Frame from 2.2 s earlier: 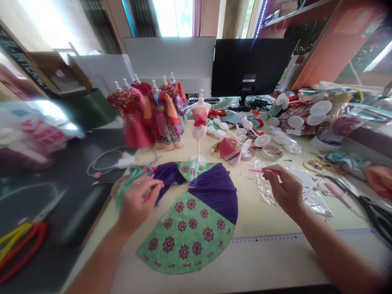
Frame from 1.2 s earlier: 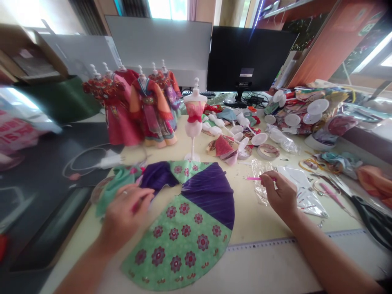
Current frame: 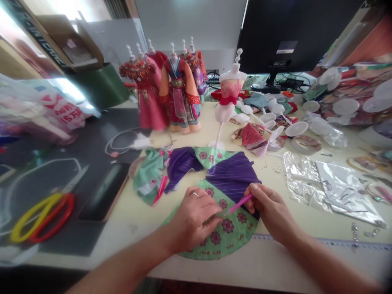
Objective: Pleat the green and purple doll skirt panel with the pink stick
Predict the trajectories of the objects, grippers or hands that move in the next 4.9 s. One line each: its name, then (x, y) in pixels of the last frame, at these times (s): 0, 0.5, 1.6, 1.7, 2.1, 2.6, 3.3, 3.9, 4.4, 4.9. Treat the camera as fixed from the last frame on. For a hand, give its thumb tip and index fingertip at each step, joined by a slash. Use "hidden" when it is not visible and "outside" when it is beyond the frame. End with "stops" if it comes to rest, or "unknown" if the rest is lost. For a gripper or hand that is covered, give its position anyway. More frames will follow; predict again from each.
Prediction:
pink stick tool: (241, 203) (240, 204) (242, 229) (241, 231) (239, 232) (239, 232) (238, 231) (243, 223) (244, 220) (248, 222)
left hand: (221, 216)/(223, 214) (219, 216)/(222, 221) (203, 237)/(208, 245) (202, 252)/(208, 259) (206, 261)/(210, 265) (206, 260)/(211, 261) (206, 262)/(211, 261) (206, 261)/(210, 262) (205, 260)/(209, 262) (206, 227)/(210, 231)
right hand: (250, 183)/(245, 198) (249, 185)/(245, 201) (246, 223)/(246, 235) (245, 226)/(245, 237) (244, 229)/(243, 238) (241, 229)/(241, 237) (241, 227)/(242, 235) (247, 218)/(244, 227) (250, 215)/(245, 223) (268, 230)/(249, 225)

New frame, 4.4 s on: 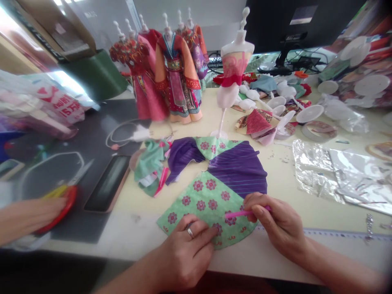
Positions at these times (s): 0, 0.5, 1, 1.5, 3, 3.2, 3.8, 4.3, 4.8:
pink stick tool: (247, 212) (252, 214) (246, 222) (245, 221) (249, 215) (247, 215) stops
left hand: (207, 250)/(211, 251) (207, 219)/(212, 222) (208, 212)/(213, 215) (207, 213)/(213, 215) (211, 228)/(215, 230) (211, 228)/(215, 230) (211, 225)/(216, 228) stops
right hand: (254, 207)/(248, 215) (274, 224)/(252, 218) (265, 232)/(246, 227) (264, 231)/(246, 225) (254, 216)/(247, 220) (253, 216)/(245, 220) (249, 216)/(242, 218) stops

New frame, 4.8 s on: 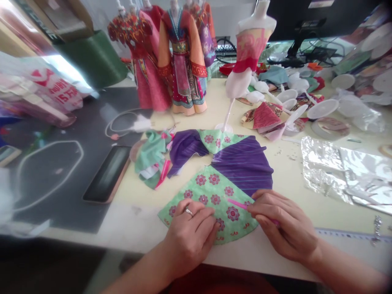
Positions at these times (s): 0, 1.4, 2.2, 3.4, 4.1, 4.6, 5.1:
pink stick tool: (252, 212) (238, 214) (234, 217) (248, 209) (245, 208) (248, 208) (248, 208)
right hand: (260, 214)/(250, 213) (249, 227)/(239, 223) (249, 230)/(238, 227) (257, 214)/(254, 216) (255, 212)/(252, 215) (257, 212)/(254, 215) (259, 212)/(255, 216)

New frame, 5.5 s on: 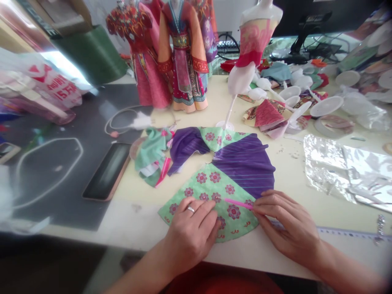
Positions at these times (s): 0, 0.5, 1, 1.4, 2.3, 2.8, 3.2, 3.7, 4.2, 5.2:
pink stick tool: (250, 207) (250, 207) (250, 207) (249, 208) (267, 193) (277, 188) (345, 147) (322, 155) (313, 155) (326, 154)
left hand: (217, 220)/(219, 216) (218, 220)/(220, 215) (218, 220)/(221, 215) (222, 220)/(222, 210) (224, 224)/(224, 207) (225, 225)/(225, 207) (225, 223)/(226, 206) (224, 219)/(226, 205) (223, 218)/(226, 206) (222, 217)/(226, 206)
right hand: (258, 210)/(254, 213) (259, 211)/(254, 213) (259, 212)/(252, 213) (258, 212)/(252, 214) (274, 198)/(274, 199) (283, 191)/(285, 188) (349, 150)/(350, 147) (327, 155)/(324, 155) (319, 155)/(315, 156) (332, 153)/(332, 154)

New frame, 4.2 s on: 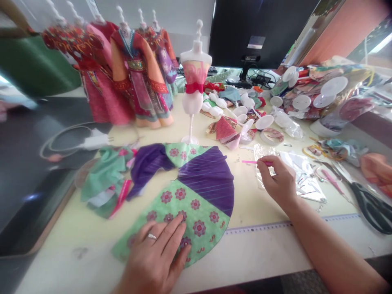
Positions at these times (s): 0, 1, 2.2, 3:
pink stick tool: (257, 163) (265, 161) (233, 201) (233, 201)
left hand: (186, 240)/(189, 224) (185, 238)/(189, 225) (206, 225)/(208, 209) (212, 217)/(211, 214)
right hand: (261, 163)/(259, 164) (268, 160)/(268, 161) (240, 190)/(242, 197) (240, 192)/(239, 198)

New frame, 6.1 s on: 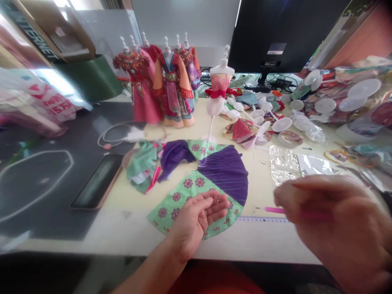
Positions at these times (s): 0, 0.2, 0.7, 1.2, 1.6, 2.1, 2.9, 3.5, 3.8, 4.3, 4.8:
pink stick tool: (295, 213) (252, 192) (229, 188) (242, 183) (238, 192) (238, 191) (238, 191) (240, 186) (242, 180) (239, 187) (241, 187)
left hand: (214, 199)/(220, 194) (218, 197)/(225, 199) (228, 200)/(232, 210) (194, 183)/(209, 179) (189, 178)/(209, 176) (191, 178)/(210, 176) (210, 187)/(218, 191) (214, 191)/(216, 194) stops
right hand: (356, 200)/(291, 185) (273, 155)/(245, 160) (229, 162)/(219, 176) (241, 179)/(237, 184) (236, 192)/(232, 194) (236, 191)/(232, 192) (237, 191)/(233, 190) (240, 184)/(235, 187) (242, 176)/(238, 179) (239, 186)/(235, 189) (240, 185)/(237, 188)

